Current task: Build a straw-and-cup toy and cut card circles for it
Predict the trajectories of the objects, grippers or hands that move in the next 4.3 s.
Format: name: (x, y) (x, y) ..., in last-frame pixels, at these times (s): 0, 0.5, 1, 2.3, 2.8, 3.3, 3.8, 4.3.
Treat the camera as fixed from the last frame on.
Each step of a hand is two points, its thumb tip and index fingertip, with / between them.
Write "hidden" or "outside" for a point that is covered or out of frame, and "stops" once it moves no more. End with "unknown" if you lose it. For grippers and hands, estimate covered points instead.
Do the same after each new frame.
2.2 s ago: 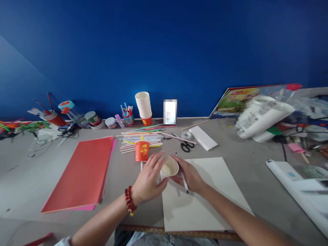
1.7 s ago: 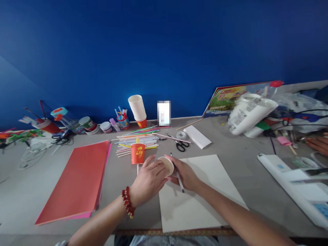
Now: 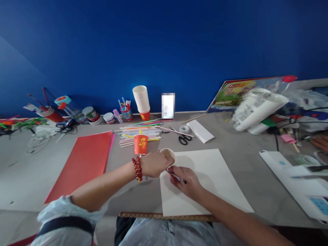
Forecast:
black and white marker pen: (176, 177) (175, 179) (178, 177) (185, 161) (184, 157) (184, 152) (181, 147) (175, 142)
right hand: (172, 175)/(168, 172) (171, 177)/(167, 175) (175, 175)/(171, 175) (177, 163)/(179, 165) (178, 161)/(179, 162) (178, 158)/(179, 159) (176, 154)/(176, 155) (173, 150)/(173, 151)

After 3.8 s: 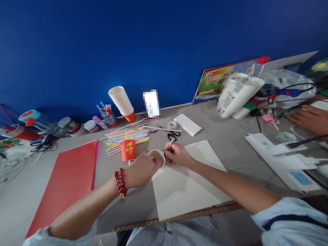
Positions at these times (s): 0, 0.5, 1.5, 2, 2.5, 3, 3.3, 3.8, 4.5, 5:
black and white marker pen: (170, 146) (163, 141) (156, 139) (153, 140) (153, 139) (153, 139) (157, 138) (171, 148) (168, 186) (163, 186)
left hand: (151, 170)/(158, 166) (149, 171)/(158, 167) (157, 174)/(162, 164) (156, 173)/(161, 165) (150, 171)/(159, 164) stops
right hand: (166, 153)/(166, 154) (162, 150)/(162, 151) (152, 145)/(153, 146) (150, 146)/(152, 147) (150, 147)/(151, 148) (152, 149)/(153, 150) (155, 148)/(156, 149) (167, 155)/(167, 155) (161, 181)/(161, 183) (159, 177)/(157, 177)

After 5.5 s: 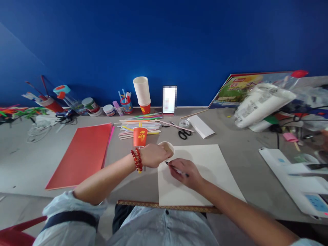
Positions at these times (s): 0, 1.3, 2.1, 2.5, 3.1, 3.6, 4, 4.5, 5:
black and white marker pen: (177, 169) (147, 133) hidden hidden (150, 134) (161, 130) (169, 134) (180, 141) (184, 151)
right hand: (172, 166)/(170, 167) (147, 143)/(151, 143) (143, 148)/(141, 147) (144, 148)/(142, 148) (147, 141)/(148, 143) (160, 138)/(160, 141) (168, 138)/(166, 141) (177, 145)/(174, 147) (183, 152)/(179, 153)

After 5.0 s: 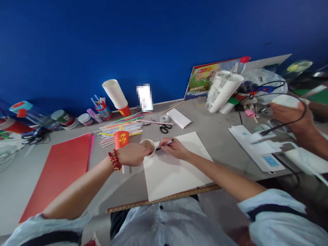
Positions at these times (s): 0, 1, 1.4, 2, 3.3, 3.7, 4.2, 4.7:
short paper cup, white inside: (148, 148) (152, 124) (149, 125) (147, 124) stops
black and white marker pen: (165, 144) (169, 150) (169, 136) (161, 136) stops
large white card sheet: (177, 167) (177, 167) (177, 167) (177, 167) (172, 173) (174, 171) (174, 172) (171, 172)
black-handled scissors: (163, 127) (163, 127) (163, 127) (163, 127) (164, 127) (175, 126) (181, 135) (185, 136)
left hand: (139, 155)/(146, 156) (151, 129)/(155, 129) (148, 134)/(151, 129) (156, 170)/(150, 143) (148, 160)/(148, 154) (149, 160)/(150, 155) (150, 162)/(152, 157) (147, 160)/(149, 153)
right hand: (164, 146)/(161, 147) (167, 153)/(162, 146) (168, 137)/(163, 132) (170, 138)/(168, 133) (167, 129)/(169, 128) (182, 128)/(183, 128) (189, 140)/(187, 136) (190, 137)/(191, 136)

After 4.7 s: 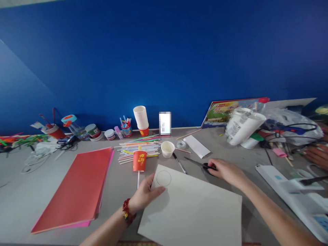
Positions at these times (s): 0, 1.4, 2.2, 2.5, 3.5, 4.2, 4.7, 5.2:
large white card sheet: (192, 208) (175, 189) (157, 199) (156, 199) (156, 200) stops
black-handled scissors: (204, 167) (206, 143) (198, 181) (196, 181) (195, 181) (190, 177) (187, 175) (188, 175)
left hand: (166, 187)/(166, 180) (151, 173)/(153, 167) (139, 174)/(140, 165) (139, 175)/(140, 168) (139, 177)/(139, 170) (140, 177)/(141, 172) (141, 174)/(142, 170) (141, 174)/(142, 168)
right hand: (209, 169)/(211, 169) (189, 150)/(195, 149) (195, 189)/(199, 189) (192, 187)/(201, 190) (189, 188)/(201, 190) (186, 183)/(196, 188) (184, 178)/(193, 186) (183, 178)/(192, 185)

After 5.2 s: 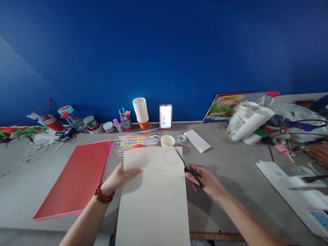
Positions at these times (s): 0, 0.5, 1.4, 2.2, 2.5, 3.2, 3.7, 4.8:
black-handled scissors: (188, 169) (189, 169) (192, 170) (195, 169) (196, 170) (197, 170) (198, 171) (203, 172)
right hand: (183, 173)/(191, 179) (184, 173)/(194, 179) (188, 174)/(197, 178) (191, 175)/(202, 176) (193, 177)/(203, 177) (193, 177)/(204, 178) (195, 178)/(206, 178) (202, 181)/(215, 176)

